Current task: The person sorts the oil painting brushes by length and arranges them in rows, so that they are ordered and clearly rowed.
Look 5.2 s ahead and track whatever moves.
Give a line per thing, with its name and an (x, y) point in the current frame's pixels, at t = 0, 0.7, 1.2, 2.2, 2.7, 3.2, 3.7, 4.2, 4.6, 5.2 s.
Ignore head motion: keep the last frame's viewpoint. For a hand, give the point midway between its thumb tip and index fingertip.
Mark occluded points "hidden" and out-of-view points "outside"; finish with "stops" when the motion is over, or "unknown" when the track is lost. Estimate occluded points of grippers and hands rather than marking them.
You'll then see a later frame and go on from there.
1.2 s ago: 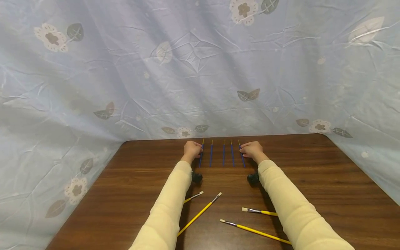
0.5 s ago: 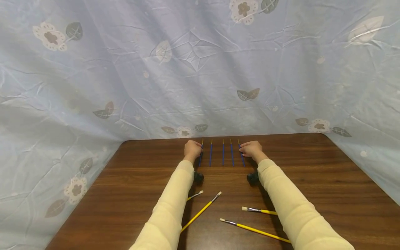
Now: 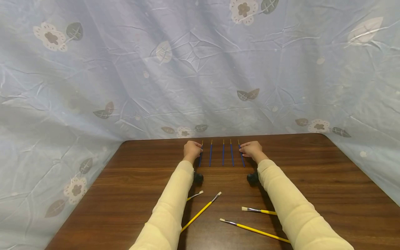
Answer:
left hand: (201, 149) (202, 149) (204, 146) (199, 157) (197, 167) (199, 186) (198, 203) (197, 209) (197, 211) (197, 212)
right hand: (239, 148) (239, 149) (239, 148) (238, 148) (241, 160) (246, 171) (248, 190) (252, 214) (251, 224) (252, 226)

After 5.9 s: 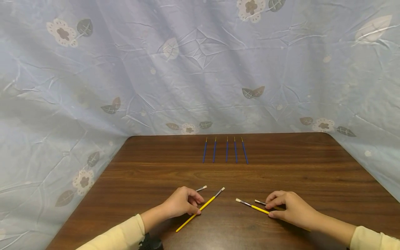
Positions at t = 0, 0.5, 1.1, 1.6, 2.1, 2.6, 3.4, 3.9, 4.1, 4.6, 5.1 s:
long yellow paintbrush: (273, 215) (290, 201) (305, 193) (307, 192) (306, 192) (306, 193) (305, 194) (304, 194) (303, 194) (301, 195) (297, 196)
long yellow paintbrush with wide bristles: (294, 211) (312, 204) (325, 201) stops
left hand: (201, 208) (201, 208) (201, 208) (201, 208) (202, 208) (203, 208) (202, 208) (202, 207) (203, 206) (206, 203) (209, 202)
right hand: (265, 212) (281, 199) (294, 190) (296, 189) (293, 185) (291, 187) (292, 188) (291, 187) (290, 186) (290, 186) (286, 185)

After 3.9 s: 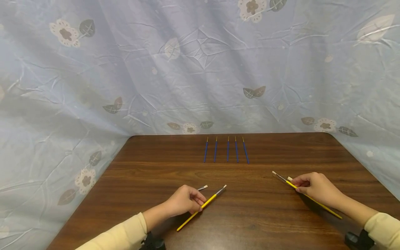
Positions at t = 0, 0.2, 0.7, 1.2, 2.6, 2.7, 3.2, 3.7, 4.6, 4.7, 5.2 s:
long yellow paintbrush: (202, 208) (204, 206) (205, 205) (208, 206) (220, 204) (220, 204) (223, 205) stops
long yellow paintbrush: (305, 194) (304, 194) (302, 195) (298, 196) (257, 202) (255, 202) (246, 205) (244, 205) stops
left hand: (203, 206) (204, 205) (207, 202) (209, 201) (221, 195) (221, 194) (224, 195) stops
right hand: (292, 187) (291, 186) (291, 186) (287, 185) (249, 189) (248, 189) (241, 192) stops

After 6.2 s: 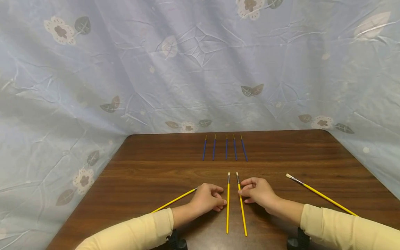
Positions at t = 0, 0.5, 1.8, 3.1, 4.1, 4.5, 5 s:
long yellow paintbrush: (179, 198) (179, 198) (179, 198) (179, 198) (181, 196) (184, 193) (188, 192)
long yellow paintbrush with wide bristles: (325, 197) (325, 197) (325, 197) (325, 197) (322, 194) (320, 193) (304, 194)
left hand: (225, 196) (217, 192) (181, 189) (182, 195) (183, 194) (185, 191) (189, 188)
right hand: (239, 188) (246, 182) (303, 174) (305, 184) (305, 184) (301, 180) (287, 179)

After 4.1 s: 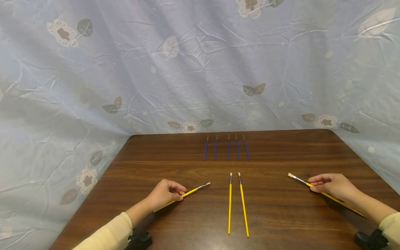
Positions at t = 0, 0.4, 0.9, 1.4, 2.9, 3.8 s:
long yellow paintbrush: (182, 197) (185, 193) (189, 192) (196, 193) (209, 197) (209, 199)
long yellow paintbrush with wide bristles: (326, 194) (324, 194) (306, 195) (283, 195) (258, 201) (258, 201)
left hand: (184, 194) (187, 191) (191, 188) (197, 188) (210, 189) (210, 191)
right hand: (308, 184) (304, 181) (289, 179) (272, 178) (251, 185) (251, 185)

